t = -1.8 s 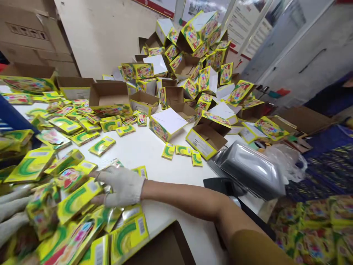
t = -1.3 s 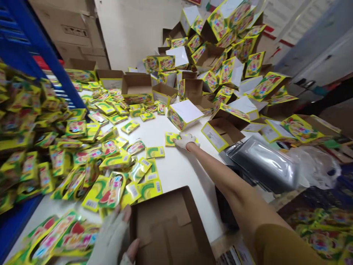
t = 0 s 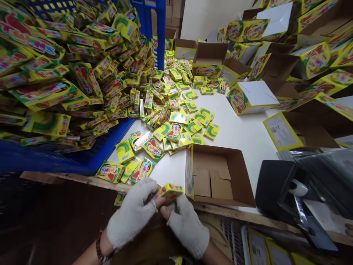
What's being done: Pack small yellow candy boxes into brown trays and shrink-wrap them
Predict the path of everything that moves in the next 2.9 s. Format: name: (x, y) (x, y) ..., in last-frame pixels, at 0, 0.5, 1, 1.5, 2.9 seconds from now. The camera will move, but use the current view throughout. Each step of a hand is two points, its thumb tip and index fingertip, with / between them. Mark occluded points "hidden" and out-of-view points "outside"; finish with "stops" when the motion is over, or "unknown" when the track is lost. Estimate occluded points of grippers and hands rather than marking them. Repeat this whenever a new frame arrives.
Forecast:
first stack of yellow candy boxes: (170, 194) (154, 184) (148, 180) (160, 182) (202, 192)
left hand: (159, 190)/(156, 195) (145, 176)/(155, 177) (153, 155)/(155, 155) (153, 170)/(156, 169) (186, 145)/(175, 133)
right hand: (162, 207)/(161, 199) (157, 191)/(157, 182) (150, 186)/(150, 173) (161, 193)/(165, 163) (196, 186)/(197, 178)

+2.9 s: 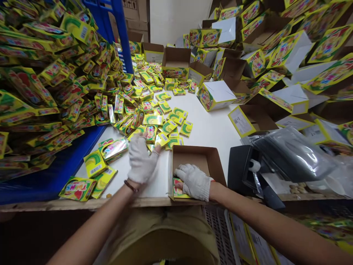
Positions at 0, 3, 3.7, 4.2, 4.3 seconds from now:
second stack of yellow candy boxes: hidden (161, 171) (181, 170) stops
left hand: (160, 146)/(149, 136) (129, 166)/(133, 157) (157, 156)/(157, 144) (152, 157)/(149, 145) (149, 158)/(149, 146)
right hand: (175, 185)/(176, 176) (162, 179)/(160, 157) (174, 165)/(177, 161) (164, 142)/(162, 141) (170, 142)/(166, 141)

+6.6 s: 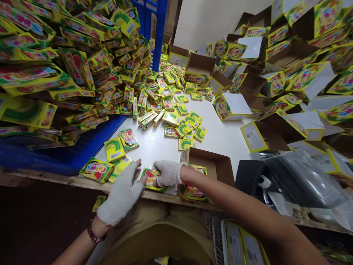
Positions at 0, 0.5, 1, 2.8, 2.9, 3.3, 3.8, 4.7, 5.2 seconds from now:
brown cardboard tray: (208, 176) (208, 176) (208, 176) (208, 176) (205, 177) (205, 178) (205, 177) (200, 173) (201, 175)
third stack of yellow candy boxes: (154, 180) (148, 165) (153, 161) hidden (202, 159) (202, 158) (199, 155) (194, 152) (191, 155)
left hand: (145, 172)/(140, 161) (147, 164)/(139, 150) (139, 153)/(142, 145) (201, 168)/(202, 155) (191, 156)/(186, 144) (193, 156)/(187, 145) (194, 159)/(188, 145) (187, 151)/(181, 143) (163, 149)/(159, 135)
right hand: (155, 185)/(155, 172) (154, 176)/(150, 159) (155, 170)/(154, 153) unknown

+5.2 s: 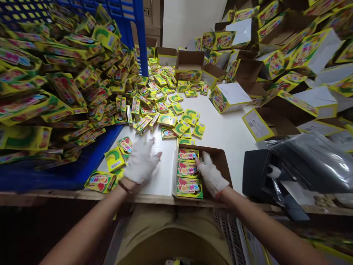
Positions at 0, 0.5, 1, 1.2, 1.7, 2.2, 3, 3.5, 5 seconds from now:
fourth stack of yellow candy boxes: hidden (171, 164) (149, 156) (146, 148) (134, 162) (140, 173) (220, 176) (217, 189) (205, 189)
left hand: (160, 153)/(156, 139) (174, 172)/(168, 142) (126, 148)/(129, 151) (131, 153)/(134, 161) (137, 151)/(142, 153) (130, 150)/(142, 155) (206, 208)/(200, 204) (195, 197)/(196, 195) (198, 201)/(198, 197)
right hand: (194, 159)/(200, 152) (168, 160)/(167, 151) (149, 148)/(148, 151) (145, 140)/(147, 142) (143, 169)/(137, 161) (149, 173)/(141, 165) (224, 182)/(210, 166) (216, 189)/(207, 185) (206, 194)/(200, 181)

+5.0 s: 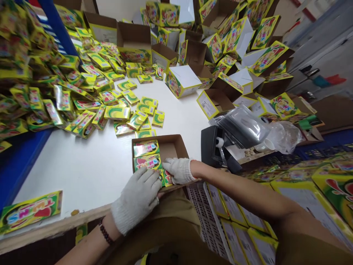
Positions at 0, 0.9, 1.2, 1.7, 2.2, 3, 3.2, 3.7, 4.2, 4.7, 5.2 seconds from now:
fourth stack of yellow candy boxes: (168, 177) (178, 174) stops
fifth stack of yellow candy boxes: hidden (137, 114) (171, 146) (167, 158) (175, 157) (171, 159) (170, 161) (168, 160) hidden hidden hidden
sixth stack of yellow candy boxes: hidden hidden (122, 111) (139, 123) (163, 138) (169, 146) (166, 147) (162, 147) (160, 145) (161, 147) (160, 149)
left hand: (160, 192)/(161, 188) (131, 110)/(135, 117) (124, 118)/(122, 112) unknown
right hand: (169, 181)/(164, 170) (146, 116)/(144, 116) (174, 142)/(167, 143) (172, 160)/(164, 153) (168, 131)/(166, 118) (173, 140)/(172, 138) (167, 139)/(165, 139) (163, 140)/(162, 139) (162, 140)/(162, 141) (162, 144)/(161, 144) (162, 146)/(161, 146)

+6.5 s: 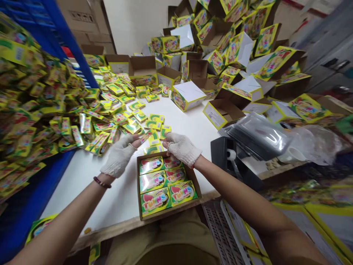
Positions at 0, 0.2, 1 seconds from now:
seventh stack of yellow candy boxes: (154, 144) (154, 141) (131, 162)
left hand: (142, 140)/(140, 137) (143, 138)/(148, 144) (136, 147)/(142, 148)
right hand: (162, 142)/(160, 143) (152, 137)/(149, 136) (137, 166)/(130, 166)

